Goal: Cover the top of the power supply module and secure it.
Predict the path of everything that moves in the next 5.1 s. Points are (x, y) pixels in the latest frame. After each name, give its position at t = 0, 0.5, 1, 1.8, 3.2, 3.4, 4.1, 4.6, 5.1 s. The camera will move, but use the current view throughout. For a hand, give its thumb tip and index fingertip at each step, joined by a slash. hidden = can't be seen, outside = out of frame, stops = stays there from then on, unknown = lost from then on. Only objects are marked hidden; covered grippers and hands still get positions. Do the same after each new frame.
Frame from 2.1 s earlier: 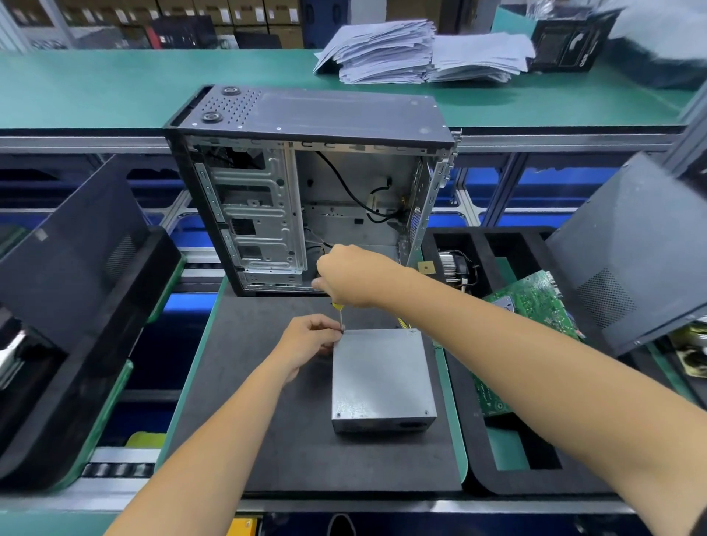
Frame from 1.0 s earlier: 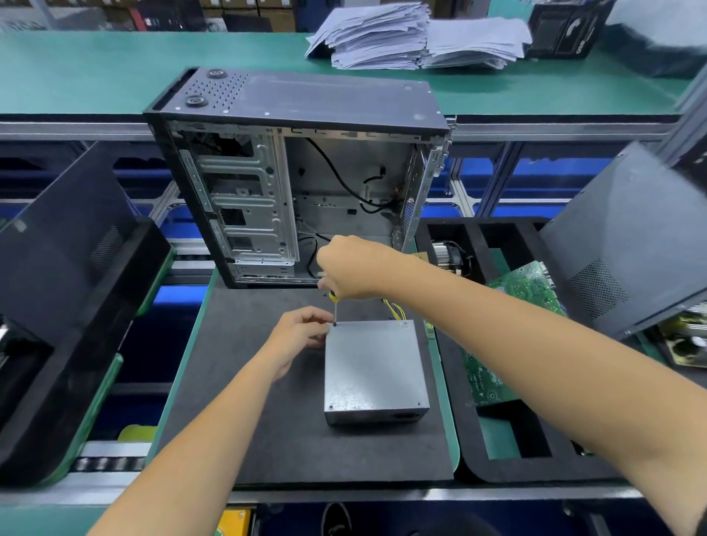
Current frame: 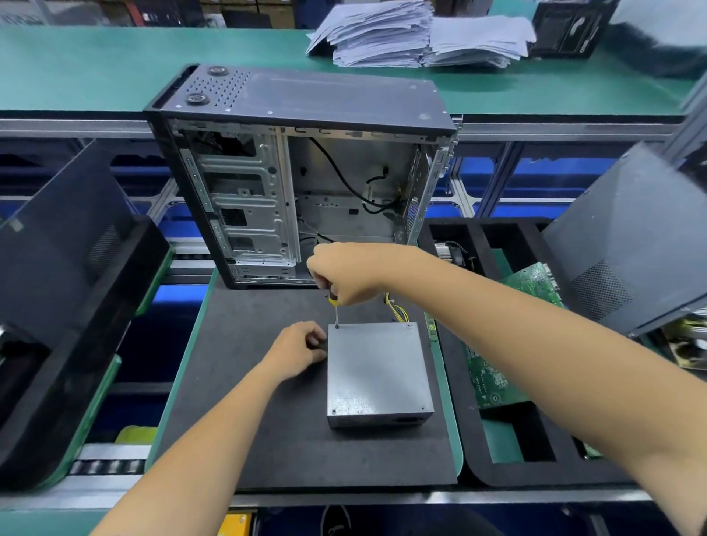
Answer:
yellow and black screwdriver: (334, 298) (333, 300) (339, 297) (343, 299) (435, 277) (437, 279) (439, 293) (427, 295) (424, 296)
left hand: (324, 354)/(323, 343) (315, 343)/(328, 347) (328, 318)/(331, 318) (332, 330)/(335, 328) (409, 315)/(411, 314) (413, 316)/(412, 315) (419, 330)/(416, 326) (404, 321)/(407, 324) (409, 328)/(410, 325)
right hand: (336, 285)/(337, 279) (326, 277)/(341, 278) (321, 271)/(347, 266) (324, 269)/(347, 274) (436, 246)/(447, 256) (436, 249)/(445, 257) (430, 270)/(446, 274) (413, 273)/(425, 274) (408, 272)/(423, 270)

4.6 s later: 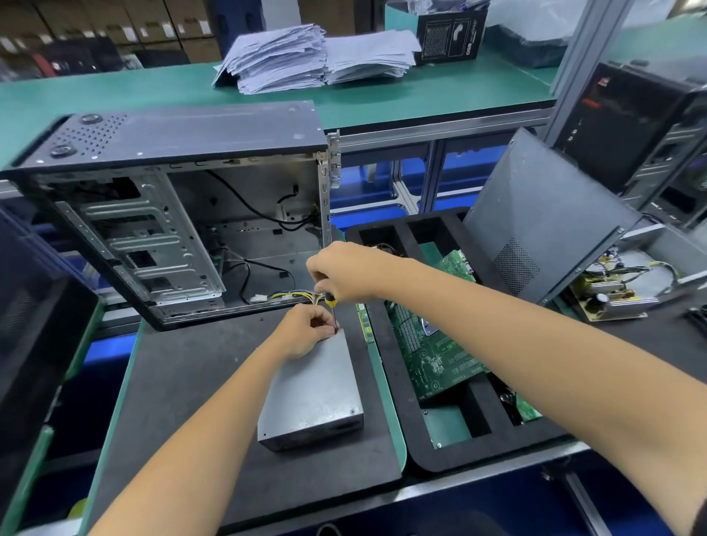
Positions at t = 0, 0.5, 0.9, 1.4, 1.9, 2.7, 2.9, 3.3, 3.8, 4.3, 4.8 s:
right hand: (316, 284)/(325, 282) (311, 283)/(324, 278) (333, 286)/(327, 288) (318, 291)/(324, 282) (326, 288)/(322, 286) (321, 291)/(320, 284) (309, 277)/(324, 276) (311, 273)/(329, 278) (323, 301)/(321, 289) (326, 289)/(322, 294) (323, 291)/(320, 289)

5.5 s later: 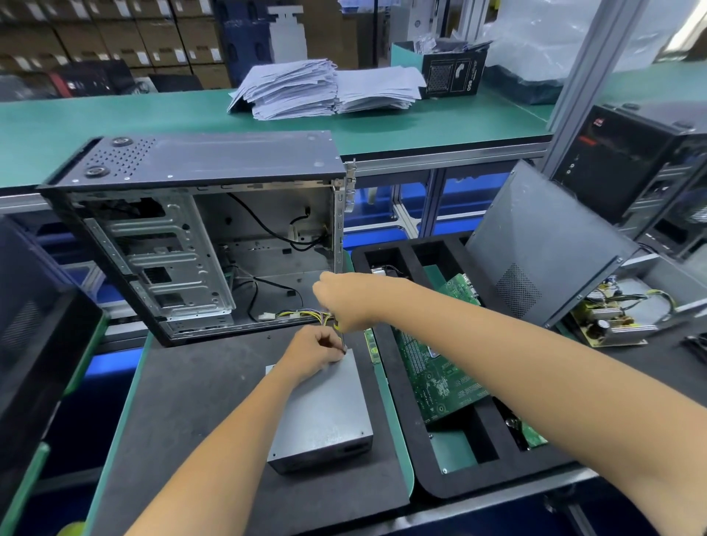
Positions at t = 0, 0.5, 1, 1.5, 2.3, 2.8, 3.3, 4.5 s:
yellow and black screwdriver: (338, 329) (340, 331) (340, 330) (340, 325) (319, 296) (335, 338) (346, 326) (295, 297)
left hand: (340, 356)/(341, 354) (339, 357)/(341, 355) (338, 357)/(340, 354) (340, 359)/(341, 353) (334, 362)/(322, 368) (311, 362)/(313, 354) (336, 347)/(337, 343) (294, 345)/(293, 347)
right hand: (337, 309)/(336, 305) (328, 302)/(334, 302) (326, 304)/(334, 300) (342, 310)/(337, 302) (319, 297)/(321, 295) (346, 340)/(347, 340) (348, 336)/(353, 333) (287, 290)/(299, 288)

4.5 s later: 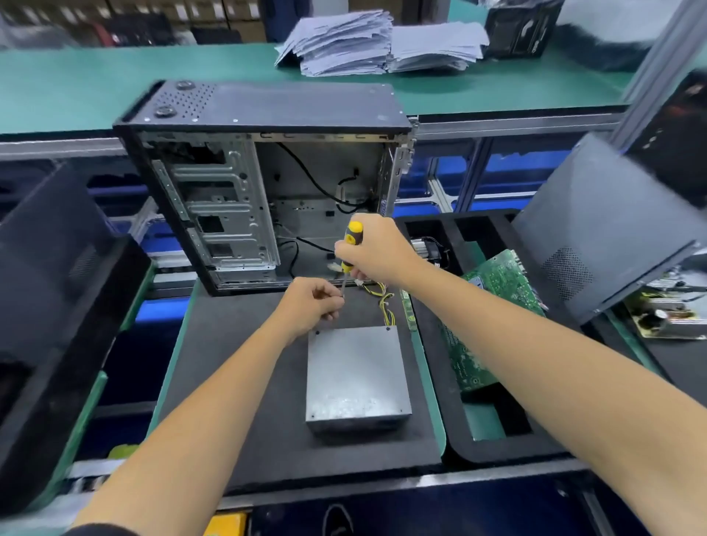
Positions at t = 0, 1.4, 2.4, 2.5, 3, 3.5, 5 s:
yellow and black screwdriver: (349, 252) (300, 377) (302, 397) (303, 392) (302, 408) (306, 406) (308, 410)
left hand: (339, 302)/(340, 304) (314, 412)/(317, 420) (309, 421)/(310, 420) (308, 421)/(308, 418) (310, 423)/(310, 415) (308, 423)/(307, 416) (309, 425)/(313, 419)
right hand: (341, 244)/(355, 244) (287, 380)/(294, 374) (288, 381)/(295, 373) (301, 374)/(298, 373) (290, 393)/(287, 385) (290, 385)/(294, 369) (290, 387)/(301, 372)

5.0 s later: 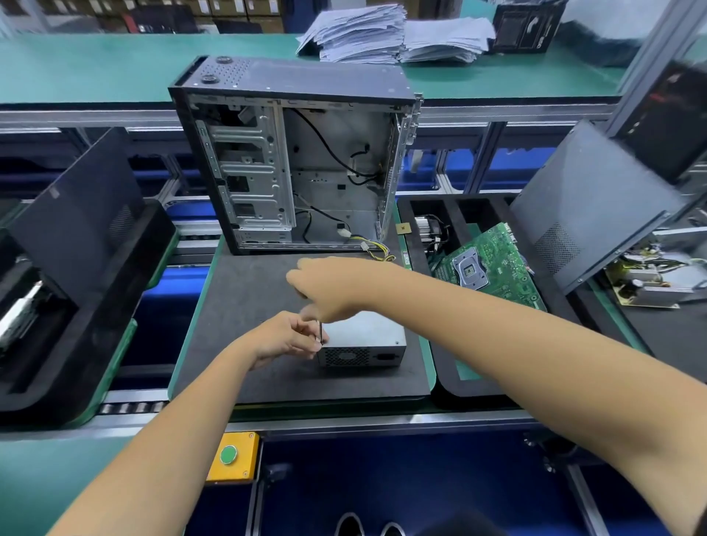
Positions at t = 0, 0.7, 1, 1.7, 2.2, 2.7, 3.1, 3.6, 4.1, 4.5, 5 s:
yellow and black screwdriver: (320, 322) (319, 323) (318, 319) (318, 319) (318, 317) (319, 321) (322, 318) (320, 312) (318, 318) (318, 278) (355, 233)
left hand: (318, 350)/(321, 345) (318, 350)/(320, 348) (318, 351)/(318, 346) (315, 348)/(317, 343) (315, 350)/(318, 343) (314, 349)/(318, 340) (313, 347)/(318, 338) (314, 350)/(317, 342) (319, 351)/(317, 342) (321, 332)/(319, 326) (305, 267)/(311, 267)
right hand: (306, 302)/(315, 292) (302, 299)/(315, 293) (301, 294)/(319, 288) (301, 292)/(318, 291) (298, 296)/(321, 293) (306, 305)/(312, 291) (310, 302)/(317, 286) (321, 304)/(318, 292) (311, 300)/(315, 292) (305, 264)/(324, 267) (350, 237)/(358, 238)

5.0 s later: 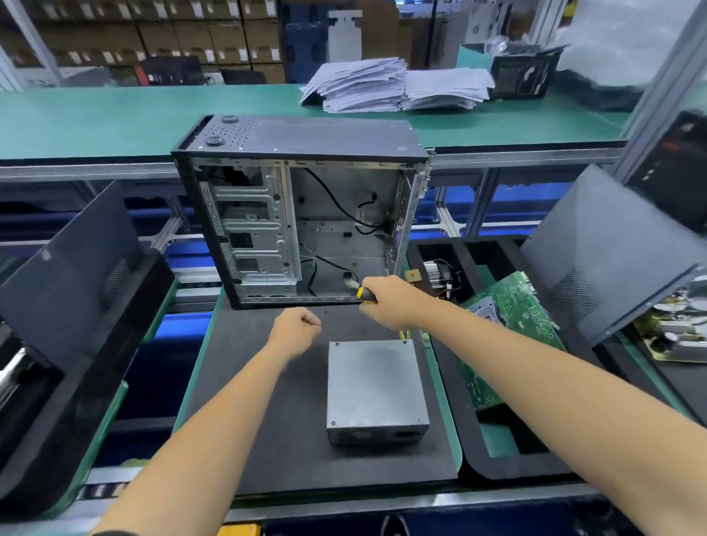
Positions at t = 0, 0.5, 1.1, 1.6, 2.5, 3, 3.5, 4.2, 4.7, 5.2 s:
yellow and black screwdriver: (369, 296) (356, 283) (345, 273) (348, 274) (394, 336) (429, 376) (429, 384) (428, 389) (429, 401) (431, 397)
left hand: (313, 328)/(319, 329) (323, 308)/(326, 308) (327, 307)/(330, 301) (338, 313)/(344, 312) (391, 387)/(391, 387) (425, 425)/(423, 425) (416, 422)/(418, 416) (415, 422)/(413, 416) (416, 424)/(425, 419) (416, 424)/(421, 421)
right hand: (363, 300)/(372, 302) (346, 289)/(366, 287) (330, 279)/(354, 277) (329, 266)/(347, 273) (379, 321)/(388, 312) (416, 376)/(423, 362) (419, 382)/(424, 370) (431, 368)/(436, 365) (418, 376)/(425, 369) (407, 356)/(418, 357)

